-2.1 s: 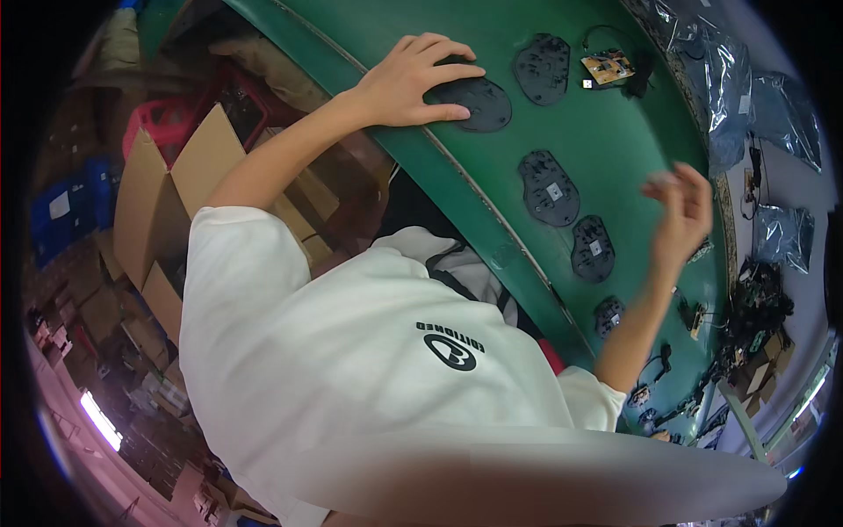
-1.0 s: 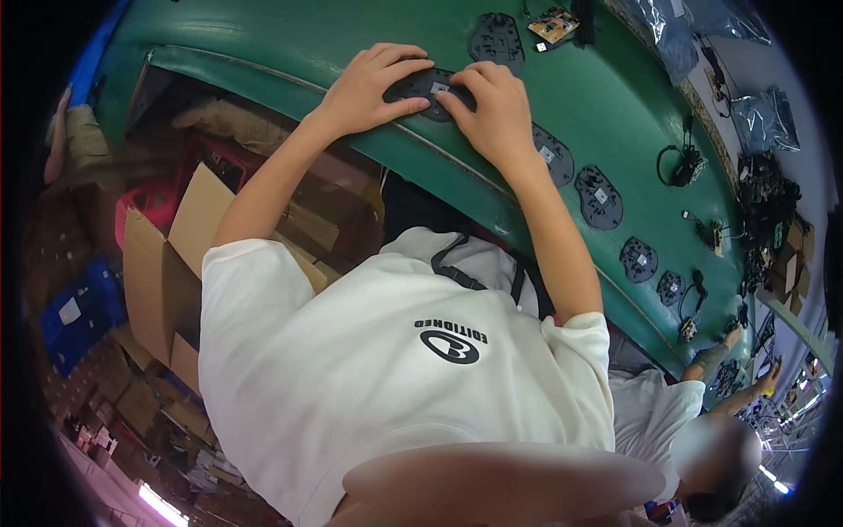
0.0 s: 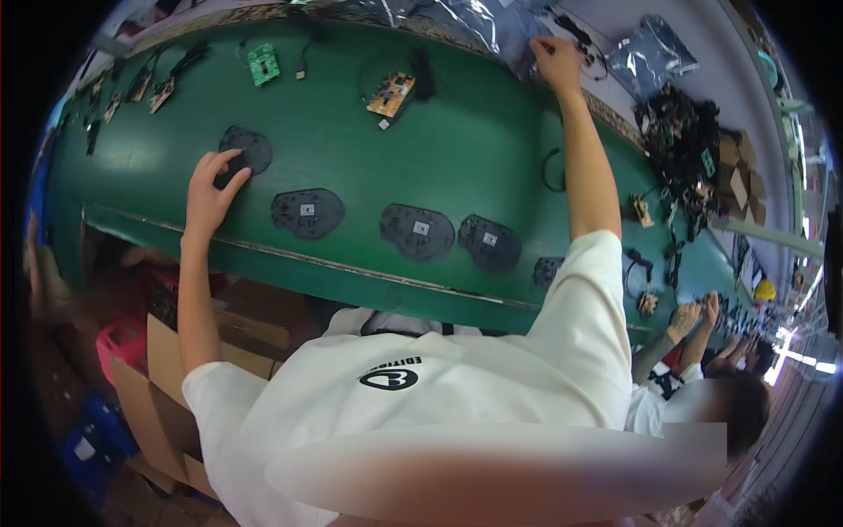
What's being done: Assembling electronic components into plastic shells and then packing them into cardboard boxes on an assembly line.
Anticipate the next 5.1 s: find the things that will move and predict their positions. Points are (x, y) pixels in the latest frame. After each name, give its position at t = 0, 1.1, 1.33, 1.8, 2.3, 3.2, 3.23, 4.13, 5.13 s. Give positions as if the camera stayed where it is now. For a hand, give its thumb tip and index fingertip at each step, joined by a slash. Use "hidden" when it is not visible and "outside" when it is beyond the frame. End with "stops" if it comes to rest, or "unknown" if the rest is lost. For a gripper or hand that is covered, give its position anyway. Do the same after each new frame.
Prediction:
black plastic mouse base: (245, 150) (228, 153) (237, 151) (238, 158) (248, 167) (263, 163) (262, 163) (278, 163) (311, 184)
black plastic mouse base: (418, 231) (418, 231) (418, 231) (418, 231) (418, 231) (418, 231) (418, 231) (418, 231) (502, 252)
black plastic mouse base: (489, 242) (489, 242) (489, 242) (489, 242) (489, 242) (489, 242) (489, 242) (489, 242) (551, 263)
small clear sensor lens: hidden hidden hidden (417, 108) (254, 193) (295, 180) (292, 181) (276, 160) (309, 182)
left hand: (245, 171)/(237, 152) (234, 163)/(223, 153) (243, 163)/(232, 152) (244, 177)/(231, 159) (252, 178)/(240, 148) (256, 177)/(250, 151) (256, 177)/(250, 151) (267, 176)/(264, 151) (487, 269)/(518, 225)
right hand: (534, 42)/(537, 40) (557, 64)/(556, 66) (558, 81)/(564, 74) (425, 111)/(420, 101) (257, 165)/(249, 158) (302, 181)/(303, 172) (298, 180)/(299, 170) (375, 204)/(376, 193) (535, 276)/(556, 238)

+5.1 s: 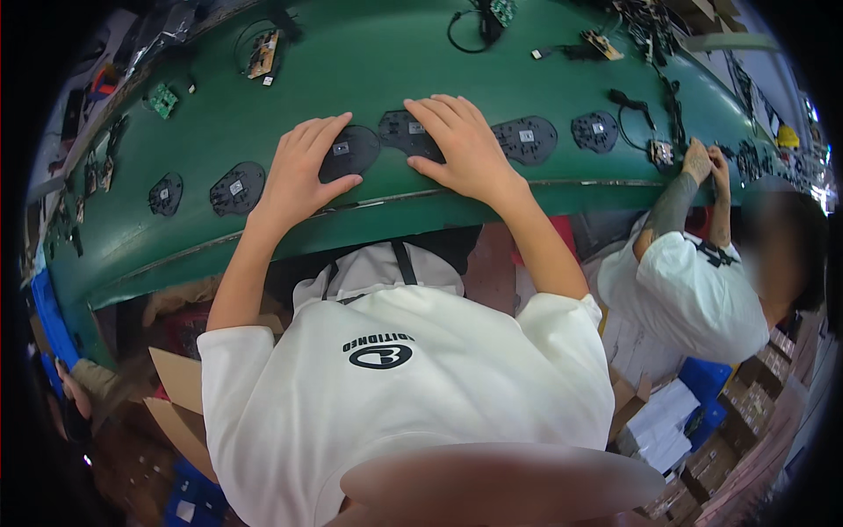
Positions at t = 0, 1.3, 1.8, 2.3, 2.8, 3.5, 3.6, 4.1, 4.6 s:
black plastic mouse base: (345, 152) (267, 178) stops
black plastic mouse base: (412, 133) (437, 132) stops
circuit board with black USB cable: (498, 13) (510, 28) outside (458, 91) (473, 95) (452, 87) (450, 88) (460, 89) (485, 96)
left hand: (349, 177)/(348, 114) (358, 153)/(347, 96) (451, 29)/(465, 4) (342, 107)/(351, 102) (384, 117)/(388, 107) (405, 128)/(407, 118) (408, 129)/(409, 118) (404, 128)/(420, 120) (432, 125)/(427, 118)
right hand: (417, 159)/(410, 102) (506, 40)/(506, 24) (439, 8)/outside (440, 103)/(453, 94) (482, 81)/(441, 85) (451, 95)/(440, 80) (450, 96)/(439, 81) (460, 95)/(448, 81) (478, 104)/(474, 81)

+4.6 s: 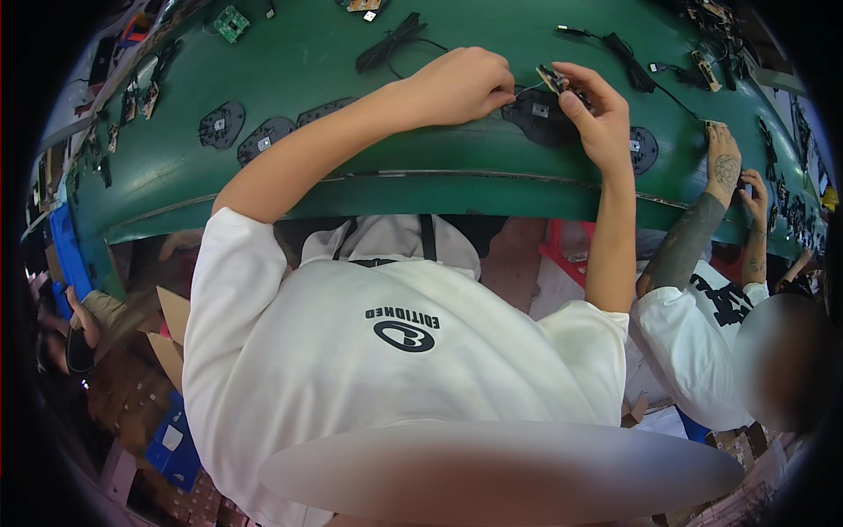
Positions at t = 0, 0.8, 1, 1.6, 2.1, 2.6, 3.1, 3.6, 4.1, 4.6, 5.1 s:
black plastic mouse base: (540, 116) (540, 116) (551, 121) (552, 119) (564, 124) (547, 137) (549, 137) (550, 147) stops
circuit board with black USB cable: (561, 87) (566, 94) (547, 116) (543, 112) (557, 115) (541, 128) (545, 130) (544, 136) stops
left hand: (503, 103)/(499, 95) (513, 106)/(528, 96) (512, 108)/(527, 98) (517, 110)/(540, 90) (524, 125)/(535, 97) (509, 133)/(522, 107) (517, 142)/(531, 115) (515, 141)/(530, 114) (521, 140)/(535, 114) (522, 135)/(536, 110) (522, 140)/(545, 103)
right hand: (556, 94)/(554, 70) (545, 112)/(563, 85) (528, 138)/(548, 102) (531, 132)/(548, 101) (564, 137)/(581, 99) (551, 153)/(562, 127) (559, 157)/(566, 129) (559, 145)/(566, 134) (563, 138)/(573, 134) (559, 159)/(567, 130) (565, 149)/(577, 126)

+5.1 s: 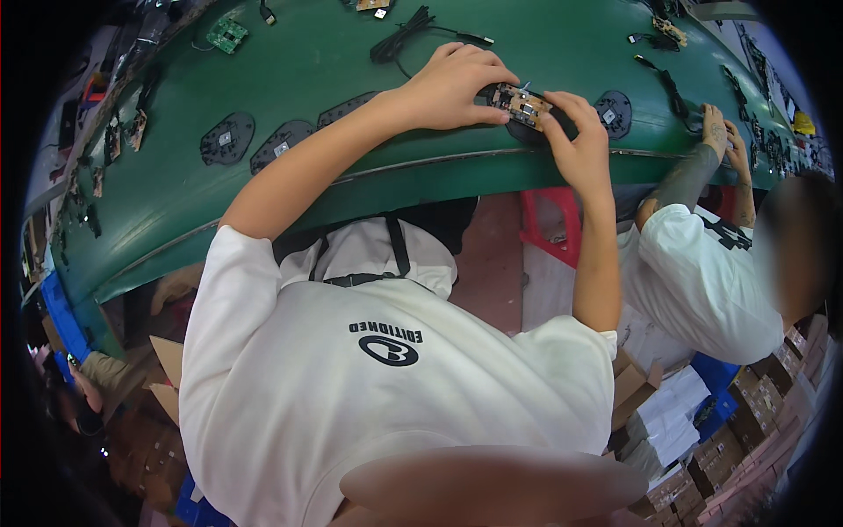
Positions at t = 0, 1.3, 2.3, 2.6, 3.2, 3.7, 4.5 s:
black plastic mouse base: (227, 138) (241, 137) (178, 212) stops
black plastic mouse base: (526, 113) (443, 129) stops
circuit board with black USB cable: (520, 105) (424, 127) stops
black plastic mouse base: hidden hidden (254, 370) (251, 365) (177, 374) (136, 154) (145, 168)
left hand: (500, 115)/(514, 79) (265, 137)/(250, 99) (233, 393)/(235, 394) (262, 359)/(239, 367) (164, 377)/(165, 364) (150, 99)/(140, 117) (240, 408)/(236, 416)
right hand: (541, 117)/(547, 94) (349, 150)/(321, 104) (235, 231)/(218, 217) (224, 258)/(210, 249) (180, 361)/(150, 343) (133, 167)/(133, 148) (150, 181)/(145, 160)

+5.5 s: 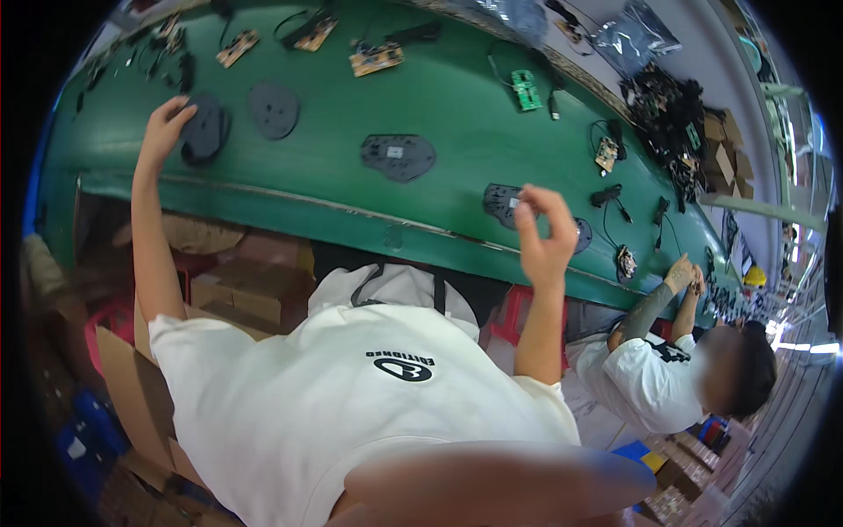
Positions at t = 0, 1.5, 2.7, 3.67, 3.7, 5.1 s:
black plastic mouse base: (398, 157) (398, 157) (398, 157) (457, 176) (460, 179) (470, 181)
black plastic mouse base: (274, 108) (274, 108) hidden hidden hidden (181, 126)
black plastic mouse base: (203, 128) (202, 148) (244, 144) stops
black plastic mouse base: (205, 138) hidden (161, 153) stops
small clear sensor lens: (395, 152) (395, 152) hidden (446, 166) (449, 169) (449, 160)
small clear sensor lens: hidden hidden (363, 177) (244, 139) stops
left hand: (192, 105)/(194, 105) (234, 150)/(217, 120) (251, 123)/(246, 101) (204, 95)/(203, 88) (199, 98)/(197, 90) (165, 129)/(164, 124)
right hand: (521, 203)/(527, 189) (589, 40)/(593, 42) (384, 183)/(388, 176) (462, 195)/(480, 151) (462, 197)/(481, 152) (565, 87)/(572, 83)

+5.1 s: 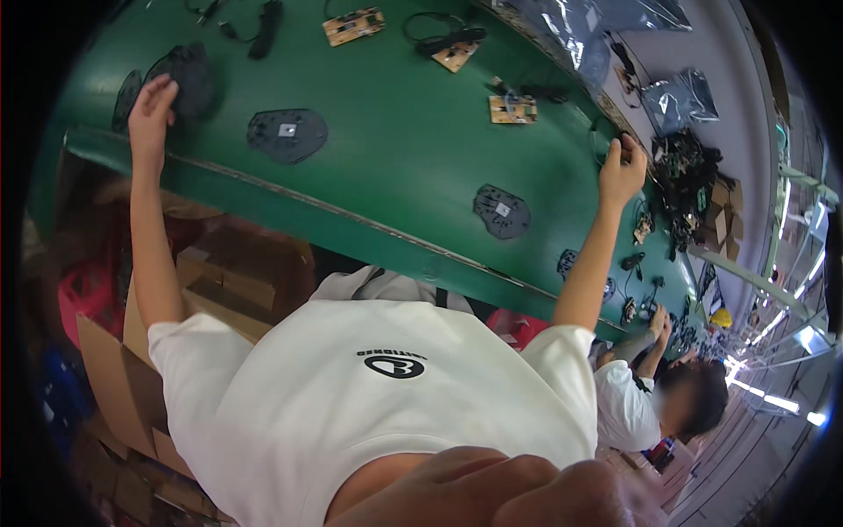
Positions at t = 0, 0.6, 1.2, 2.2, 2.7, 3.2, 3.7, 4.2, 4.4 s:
black plastic mouse base: (186, 82) (211, 50) (220, 59) (216, 62) (220, 71) stops
black plastic mouse base: (128, 100) (128, 100) hidden hidden (158, 31) (154, 40) (169, 48) (184, 43) (184, 38)
black plastic mouse base: hidden hidden hidden hidden (125, 95) (130, 94) (136, 93) (108, 128) (108, 128)
small clear sensor lens: hidden hidden (408, 139) (202, 65) (218, 67) stops
left hand: (166, 84)/(166, 76) (189, 65)/(182, 64) (170, 59)/(164, 53) (201, 54)/(194, 42) (166, 32)/(152, 29) (143, 55)/(136, 45) (129, 96)/(119, 97) (182, 53)/(175, 45) (178, 49)/(168, 43)
right hand: (612, 136)/(618, 134) (621, 92)/(625, 86) (411, 135)/(407, 128) (236, 38)/(246, 31) (622, 102)/(631, 100) (603, 83)/(605, 74) (619, 89)/(623, 85) outside (220, 19)/(216, 14)

